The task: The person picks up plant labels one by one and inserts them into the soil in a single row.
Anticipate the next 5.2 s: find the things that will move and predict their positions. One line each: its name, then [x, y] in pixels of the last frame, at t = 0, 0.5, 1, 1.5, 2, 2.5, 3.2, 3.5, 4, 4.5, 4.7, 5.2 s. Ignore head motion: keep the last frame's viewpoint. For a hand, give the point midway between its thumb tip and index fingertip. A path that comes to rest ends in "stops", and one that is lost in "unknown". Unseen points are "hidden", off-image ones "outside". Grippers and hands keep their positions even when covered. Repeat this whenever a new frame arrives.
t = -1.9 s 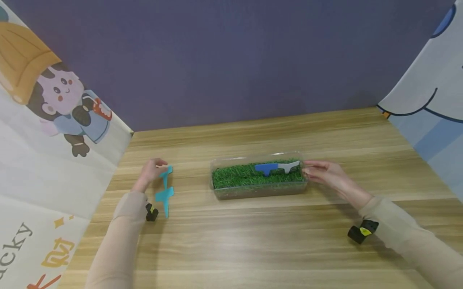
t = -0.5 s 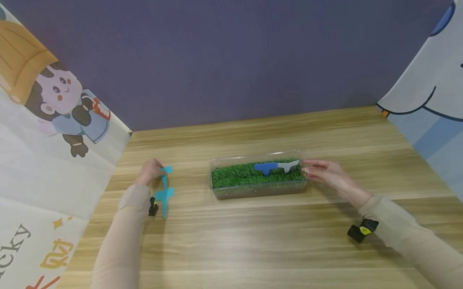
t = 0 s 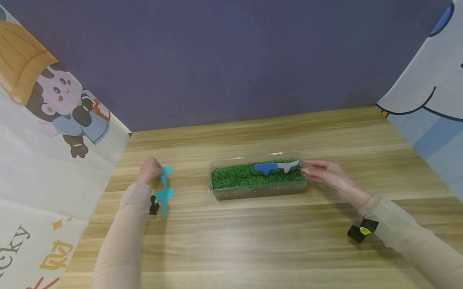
teal T-shaped plant label: [165, 174] [164, 173] [165, 169] [168, 160] [179, 149] [193, 144] [211, 145] [218, 147] [230, 153] [236, 158] [236, 165] [232, 183]
left hand: [162, 173] [162, 169] [164, 163] [168, 154] [178, 143] [191, 139] [210, 140] [219, 143] [230, 149] [237, 155] [237, 161] [233, 180]
right hand: [308, 166] [308, 166] [307, 166] [308, 166] [308, 166] [307, 166] [308, 166] [308, 166] [308, 166] [307, 166] [306, 172] [302, 190]

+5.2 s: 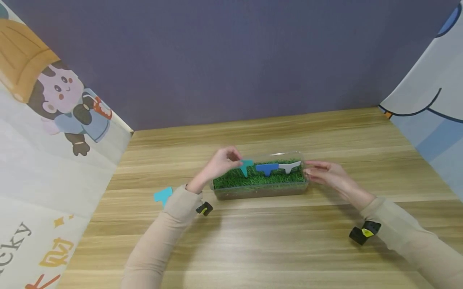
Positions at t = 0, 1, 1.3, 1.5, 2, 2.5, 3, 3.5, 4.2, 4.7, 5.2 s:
left hand: [244, 162] [246, 167] [247, 168] [247, 168] [248, 169] [249, 168] [234, 167] [206, 172] [171, 186] [166, 195] [165, 197]

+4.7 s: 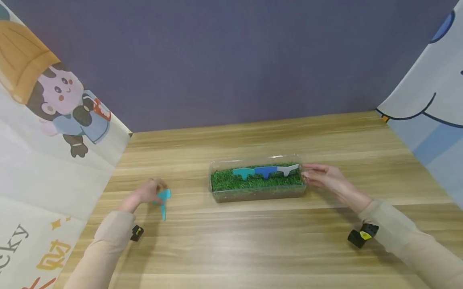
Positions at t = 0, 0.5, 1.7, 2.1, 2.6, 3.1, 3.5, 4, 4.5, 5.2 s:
light blue T-shaped plant label: [163, 199] [163, 199] [167, 189] [170, 185] [176, 180] [182, 172] [186, 166] [193, 158] [204, 157] [209, 169]
left hand: [165, 197] [163, 199] [164, 184] [168, 179] [175, 174] [180, 167] [184, 161] [191, 154] [202, 153] [211, 164]

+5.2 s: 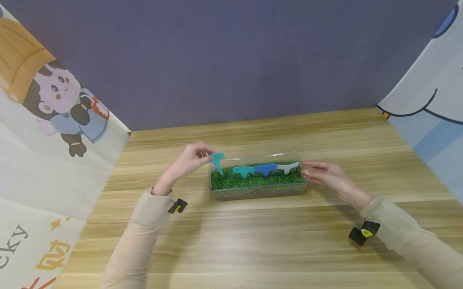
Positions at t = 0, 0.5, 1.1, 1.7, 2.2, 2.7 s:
light blue T-shaped plant label: [216, 161] [220, 164] [222, 167] [223, 170] stops
left hand: [216, 157] [220, 160] [224, 164] [224, 168] stops

